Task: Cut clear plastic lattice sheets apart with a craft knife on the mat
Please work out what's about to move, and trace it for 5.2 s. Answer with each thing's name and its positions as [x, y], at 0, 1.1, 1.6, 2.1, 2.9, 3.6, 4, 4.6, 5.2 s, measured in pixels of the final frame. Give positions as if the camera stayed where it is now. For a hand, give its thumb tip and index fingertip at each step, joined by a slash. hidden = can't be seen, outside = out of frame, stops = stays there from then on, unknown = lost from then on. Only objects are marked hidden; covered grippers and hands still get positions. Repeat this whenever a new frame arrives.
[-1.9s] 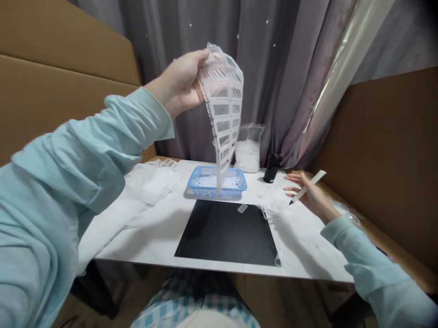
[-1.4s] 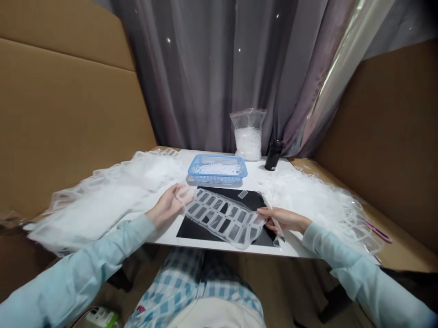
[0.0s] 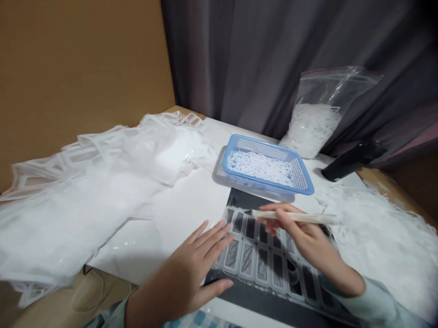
white-handled craft knife: [291, 217] [264, 221] [263, 218] [261, 244] [294, 209] [261, 245] [261, 259] [288, 204] [280, 228]
small clear plastic rectangle: hidden hidden hidden hidden [273, 186] [246, 207] stops
left hand: [225, 276]/[237, 238] [229, 273]/[230, 242] [227, 268]/[231, 242] [232, 275]/[232, 241] [234, 275]/[232, 241] [208, 295]/[215, 279] [214, 304]/[214, 276] [212, 302]/[215, 274] [232, 275]/[243, 249]
right hand: [282, 210]/[262, 214] [240, 224]/[231, 217] [239, 228]/[230, 225] [240, 238]/[226, 233] [281, 217]/[269, 200] [231, 263]/[221, 258] [227, 264]/[219, 266] [267, 201]/[259, 190] [252, 235]/[243, 232]

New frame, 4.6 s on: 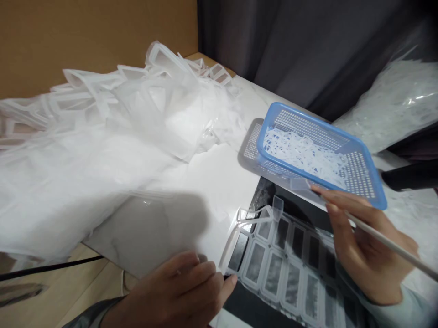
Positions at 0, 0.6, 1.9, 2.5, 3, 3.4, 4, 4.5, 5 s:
white-handled craft knife: [376, 234] [343, 260] [330, 302] [418, 274] [394, 300] [374, 322] [345, 311] outside [375, 257]
left hand: [226, 323]/[232, 283] [254, 292]/[271, 262] [263, 295]/[264, 262] [257, 287]/[264, 259] [263, 299]/[268, 268] [251, 311]/[263, 305] [249, 309]/[253, 304] [251, 309]/[255, 306] [262, 326]/[273, 302]
right hand: [322, 211]/[318, 195] [289, 250]/[278, 245] [288, 263]/[270, 248] [342, 220]/[337, 208] unknown

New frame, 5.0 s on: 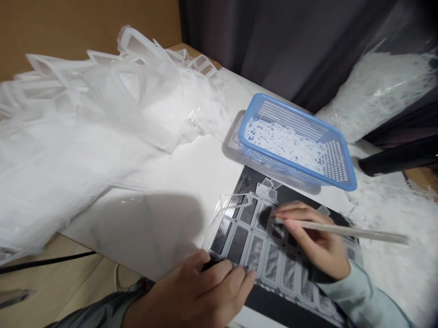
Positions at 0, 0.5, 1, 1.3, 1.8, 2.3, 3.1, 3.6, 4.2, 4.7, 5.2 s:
white-handled craft knife: [337, 229] [322, 240] [327, 271] [337, 224] [336, 262] [313, 267] [304, 297] [343, 274] [332, 289] [361, 230] [346, 248]
left hand: [239, 297]/[251, 277] [249, 315]/[256, 248] [248, 312]/[255, 248] [245, 315]/[255, 249] [237, 304]/[243, 290] [239, 293]/[238, 289] [238, 296]/[239, 288] [236, 295]/[239, 290] [238, 292]/[235, 293] [238, 294]/[241, 288] outside/[276, 261]
right hand: [285, 219]/[278, 217] [274, 233]/[264, 232] [285, 226]/[273, 213] [305, 196]/[299, 189] [276, 261]/[271, 269] [263, 271]/[257, 277] [281, 247]/[278, 257] [288, 232]/[279, 229] [273, 266]/[259, 268] [306, 203]/[298, 196] [295, 238]/[290, 242]

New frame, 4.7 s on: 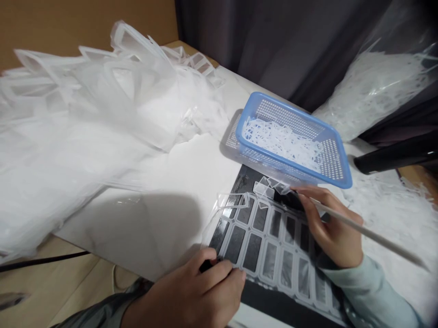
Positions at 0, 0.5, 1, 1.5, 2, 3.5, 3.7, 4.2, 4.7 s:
white-handled craft knife: [356, 227] [341, 245] [342, 272] [368, 261] [378, 270] [410, 271] [389, 276] [370, 284] [385, 292]
left hand: [236, 292]/[239, 286] outside/[273, 258] outside/[271, 256] outside/[270, 257] [264, 325]/[265, 273] [265, 323]/[257, 289] [264, 323]/[257, 288] [265, 326]/[257, 287] [268, 326]/[257, 291]
right hand: [302, 201]/[295, 194] [292, 236]/[287, 239] [286, 248]/[280, 246] [322, 218]/[318, 210] [308, 250]/[307, 252] [336, 233]/[336, 232] [313, 247]/[311, 251] [303, 251]/[300, 257] [330, 232]/[328, 227]

